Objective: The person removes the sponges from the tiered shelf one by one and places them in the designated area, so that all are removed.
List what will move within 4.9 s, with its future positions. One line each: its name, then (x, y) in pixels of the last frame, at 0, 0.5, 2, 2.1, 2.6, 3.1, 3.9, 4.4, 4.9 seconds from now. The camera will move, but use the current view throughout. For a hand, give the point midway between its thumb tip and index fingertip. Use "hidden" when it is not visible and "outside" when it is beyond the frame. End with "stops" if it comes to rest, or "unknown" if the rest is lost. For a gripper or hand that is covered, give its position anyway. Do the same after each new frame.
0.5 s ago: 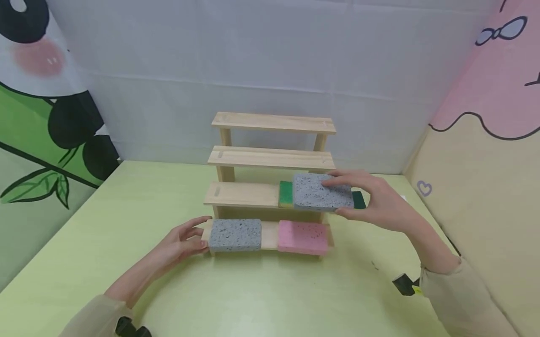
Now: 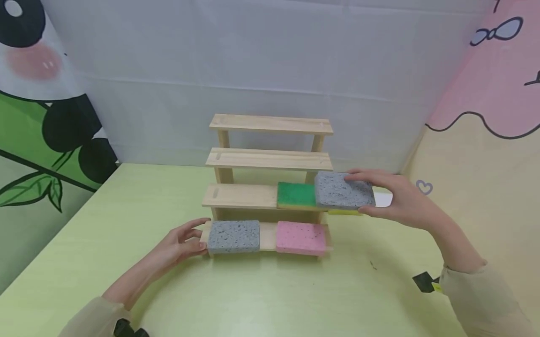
gray speckled sponge: (344, 190) (356, 190) (363, 202) (362, 203) (357, 212) (353, 223) (350, 230) stops
right hand: (346, 195) (356, 195) (362, 206) (360, 208) (356, 216) (352, 225) (348, 232) stops

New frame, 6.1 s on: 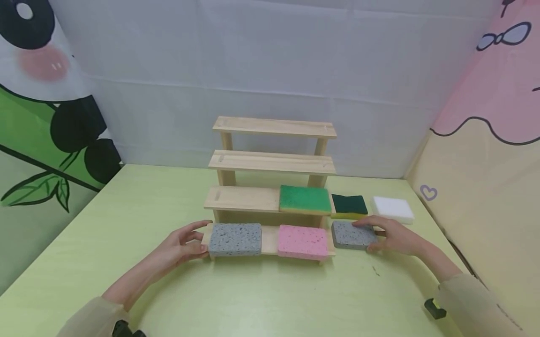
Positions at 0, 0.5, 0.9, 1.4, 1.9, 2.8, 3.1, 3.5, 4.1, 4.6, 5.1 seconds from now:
bright green and yellow sponge: (305, 198) (305, 198) (305, 198) (305, 198) (305, 198) (305, 199) (304, 199) (304, 199) (305, 200) (317, 200) (344, 199)
right hand: (352, 237) (351, 238) (350, 229) (336, 202) (318, 195) (306, 199) (305, 201) (305, 202) (307, 202) (318, 201) (347, 198)

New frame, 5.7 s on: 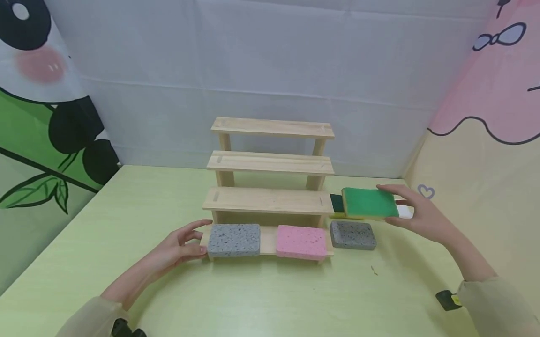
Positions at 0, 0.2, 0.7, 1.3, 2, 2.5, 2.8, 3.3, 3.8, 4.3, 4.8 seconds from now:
bright green and yellow sponge: (370, 203) (379, 206) (397, 212) (405, 226) (403, 234) stops
right hand: (373, 203) (382, 206) (400, 213) (407, 227) (406, 234) stops

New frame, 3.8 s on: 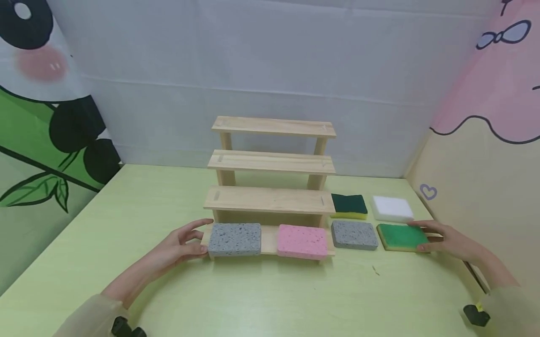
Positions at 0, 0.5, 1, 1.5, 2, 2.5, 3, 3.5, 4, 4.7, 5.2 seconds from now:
right hand: (404, 233) (404, 233) (406, 233) (402, 210) (373, 190) (329, 193) (284, 209) (254, 227) (240, 234) stops

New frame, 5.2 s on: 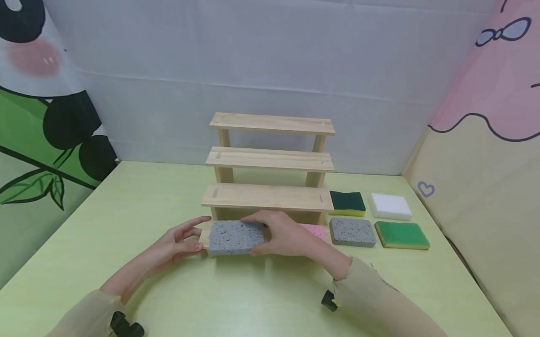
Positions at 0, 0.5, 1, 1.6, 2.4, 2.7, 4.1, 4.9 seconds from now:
gray speckled sponge: (236, 237) (257, 230) (293, 225) (334, 228) (364, 239) (369, 247) (363, 266) (363, 266)
right hand: (239, 235) (260, 229) (296, 226) (338, 230) (367, 242) (369, 248) (361, 265) (362, 266)

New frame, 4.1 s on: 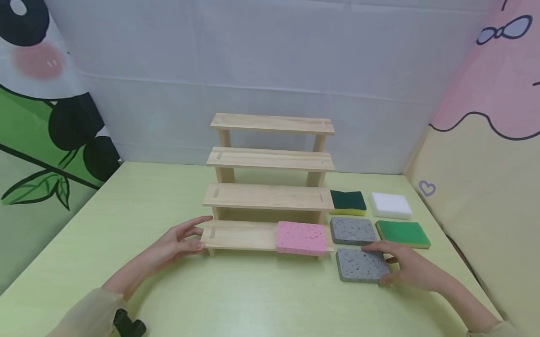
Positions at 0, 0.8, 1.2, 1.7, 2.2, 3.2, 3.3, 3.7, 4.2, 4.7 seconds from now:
right hand: (361, 264) (361, 265) (361, 265) (362, 265) (362, 265) (332, 233) (328, 232) (317, 234) (304, 236) (299, 239)

